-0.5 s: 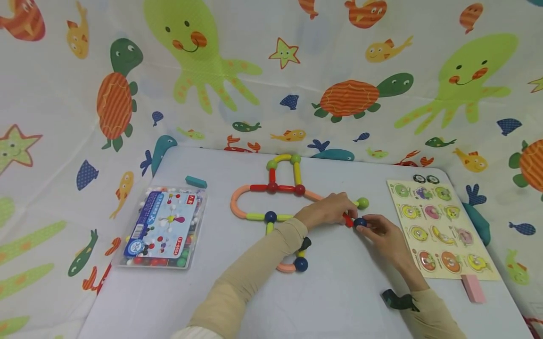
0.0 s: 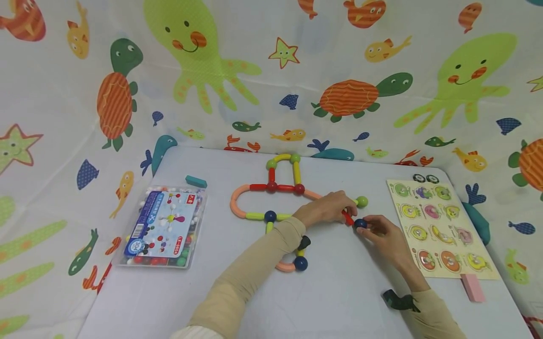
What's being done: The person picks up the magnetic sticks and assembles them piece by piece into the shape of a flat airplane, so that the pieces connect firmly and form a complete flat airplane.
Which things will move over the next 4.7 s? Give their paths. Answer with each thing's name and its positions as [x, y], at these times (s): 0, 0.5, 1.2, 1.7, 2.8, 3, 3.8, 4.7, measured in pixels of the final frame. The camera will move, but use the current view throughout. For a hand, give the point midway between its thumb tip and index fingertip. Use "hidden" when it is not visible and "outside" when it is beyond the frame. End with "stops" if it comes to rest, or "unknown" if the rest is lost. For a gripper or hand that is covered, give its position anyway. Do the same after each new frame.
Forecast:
short red magnetic stick: [427, 303] [427, 303] [427, 303] [427, 303] [424, 299] [419, 294] [401, 223] [358, 214]
right hand: [358, 226] [355, 229] [390, 222] [438, 258] [417, 301] [413, 298] [399, 220] [359, 210]

